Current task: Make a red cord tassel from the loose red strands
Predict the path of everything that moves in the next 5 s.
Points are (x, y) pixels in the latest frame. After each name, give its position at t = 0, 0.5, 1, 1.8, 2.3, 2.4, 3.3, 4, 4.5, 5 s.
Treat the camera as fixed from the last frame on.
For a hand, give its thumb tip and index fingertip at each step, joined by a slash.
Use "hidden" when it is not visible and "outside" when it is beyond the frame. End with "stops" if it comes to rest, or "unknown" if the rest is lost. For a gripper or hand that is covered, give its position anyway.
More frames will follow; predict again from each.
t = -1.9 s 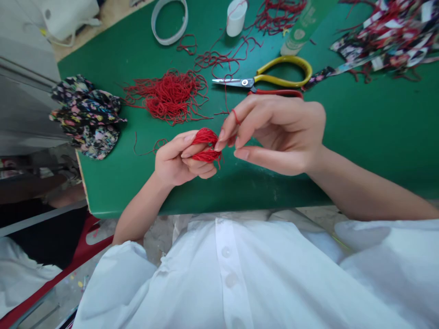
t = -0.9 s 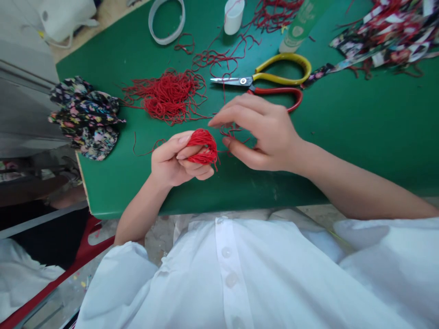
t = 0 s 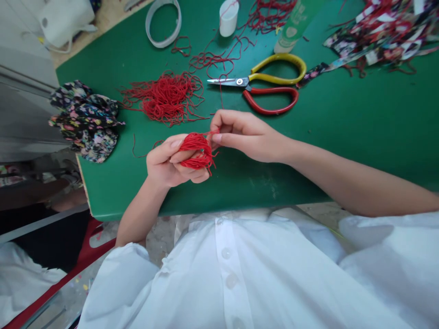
red cord bundle (tassel): (198, 150) (190, 147) (192, 150) (201, 172) (202, 174) (202, 172) (199, 165) (200, 165) (197, 169) (189, 163)
left hand: (168, 111)/(170, 159) (156, 130)/(162, 159) (155, 107)/(168, 157) (187, 165)/(174, 177) (192, 166)/(174, 179) (192, 164)/(172, 176) (188, 143)/(172, 165) (190, 155)/(170, 168) (185, 157)/(171, 171) (175, 152)/(163, 168)
right hand: (210, 139)/(220, 137) (220, 123)/(229, 122) (216, 128)/(227, 131) (212, 141)/(216, 141) (218, 125)/(229, 126) (228, 113)/(241, 114) (235, 122)/(241, 118) (212, 168)/(197, 153) (217, 155)/(204, 147) (217, 141)/(216, 141)

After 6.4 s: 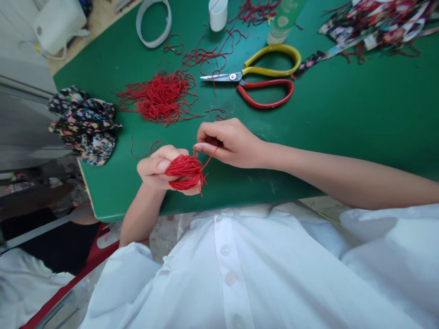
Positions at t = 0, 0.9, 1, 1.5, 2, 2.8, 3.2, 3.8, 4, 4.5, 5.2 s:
red cord bundle (tassel): (186, 172) (193, 185) (193, 184) (197, 169) (198, 164) (204, 154) (205, 149) (199, 148) (196, 150) stops
left hand: (164, 128)/(164, 166) (179, 177)/(163, 184) (178, 177)/(163, 185) (180, 161)/(168, 172) (182, 158)/(166, 167) (196, 149)/(175, 164) (196, 142)/(178, 159) (185, 147)/(166, 163) (186, 146)/(166, 163) (183, 147)/(164, 164) (181, 145)/(162, 161)
right hand: (192, 147)/(204, 147) (206, 124)/(205, 132) (207, 122)/(210, 131) (232, 129)/(255, 141) (242, 110)/(279, 129) (239, 139)/(219, 139) (234, 129)/(221, 132) (238, 129)/(213, 128) (236, 122)/(214, 127) (220, 127)/(216, 128) (222, 133)/(216, 140)

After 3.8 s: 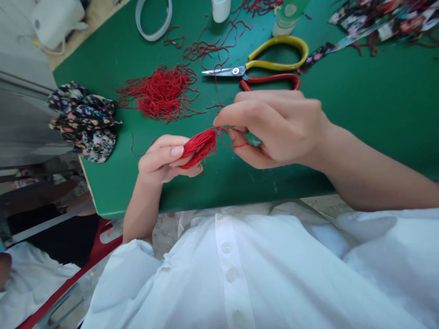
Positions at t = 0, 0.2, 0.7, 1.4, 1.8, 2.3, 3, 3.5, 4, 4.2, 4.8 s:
red cord bundle (tassel): (200, 146) (197, 147) (196, 147) (197, 149) (202, 149) (204, 150) (226, 122) (223, 133) (219, 157) (218, 157) (214, 156)
left hand: (186, 145)/(167, 161) (187, 144)/(167, 161) (183, 144)/(164, 161) (182, 142)/(162, 159) (185, 145)/(169, 163) (190, 146)/(184, 165) (200, 119)/(214, 133) (194, 126)/(208, 114) unknown
right hand: (240, 126)/(214, 125) (239, 119)/(216, 124) (222, 124)/(217, 125) (224, 130)/(218, 138) (226, 132)/(233, 145) (218, 128)/(246, 149) (229, 99)/(271, 110) (222, 118)/(253, 133) (212, 142)/(237, 150) (211, 140)/(240, 148) (214, 134)/(235, 149)

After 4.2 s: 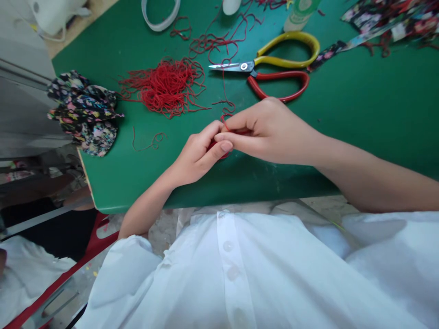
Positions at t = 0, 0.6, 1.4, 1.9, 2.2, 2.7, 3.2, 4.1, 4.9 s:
red cord bundle (tassel): (224, 154) (220, 153) (220, 153) (218, 158) (215, 155) stops
left hand: (230, 140)/(225, 141) (226, 137)/(234, 147) (223, 133)/(224, 156) (222, 130)/(224, 149) (221, 125)/(220, 146) (220, 120)/(217, 140) (215, 110)/(210, 134) (217, 116)/(216, 136) (219, 126)/(220, 142)
right hand: (217, 136)/(247, 145) (220, 130)/(242, 146) (219, 138)/(243, 151) (219, 126)/(240, 145) (218, 116)/(233, 132) (229, 83)/(256, 111) (264, 56)/(279, 15) (215, 109)/(227, 120) (220, 121)/(228, 131)

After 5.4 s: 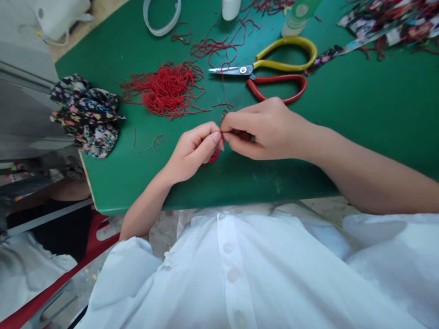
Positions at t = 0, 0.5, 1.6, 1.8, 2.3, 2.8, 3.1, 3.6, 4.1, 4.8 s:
red cord bundle (tassel): (213, 156) (216, 156) (223, 143) (226, 140) (228, 141) (229, 141) (226, 140) (225, 149) (219, 154) (211, 160)
left hand: (220, 132)/(220, 148) (223, 138)/(222, 153) (227, 134)/(218, 153) (233, 139)/(224, 158) (234, 140)/(228, 159) (231, 140)/(226, 158) (229, 136)/(226, 155) (229, 142)/(227, 157) (228, 137)/(226, 155) (213, 121)/(220, 142)
right hand: (224, 134)/(230, 141) (225, 134)/(234, 143) (223, 125)/(231, 126) (219, 121)/(236, 112) (215, 126)/(226, 124) (219, 117)/(217, 122) (221, 127)/(227, 124) (213, 141)/(215, 141) (214, 126)/(224, 132) (219, 140)/(248, 147)

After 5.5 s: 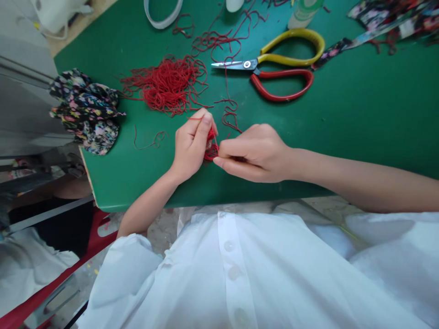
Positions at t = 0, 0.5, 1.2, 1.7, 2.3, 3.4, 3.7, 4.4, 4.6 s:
red cord bundle (tassel): (211, 149) (212, 139) (223, 170) (224, 173) (216, 155) (217, 156) (217, 157) (215, 152) (215, 150)
left hand: (211, 113)/(216, 134) (194, 103)/(214, 115) (246, 157)/(241, 157) (249, 158)/(243, 166) (227, 119)/(226, 137) (228, 127)/(227, 144) (226, 125)/(226, 141) (219, 114)/(221, 124) (217, 112)/(220, 120)
right hand: (216, 159)/(239, 164) (223, 137)/(252, 146) (226, 116)/(258, 129) (218, 117)/(240, 123) (226, 113)/(230, 123) (220, 125)/(230, 129) (219, 125)/(230, 131) (219, 133)/(229, 135) (220, 132)/(229, 134)

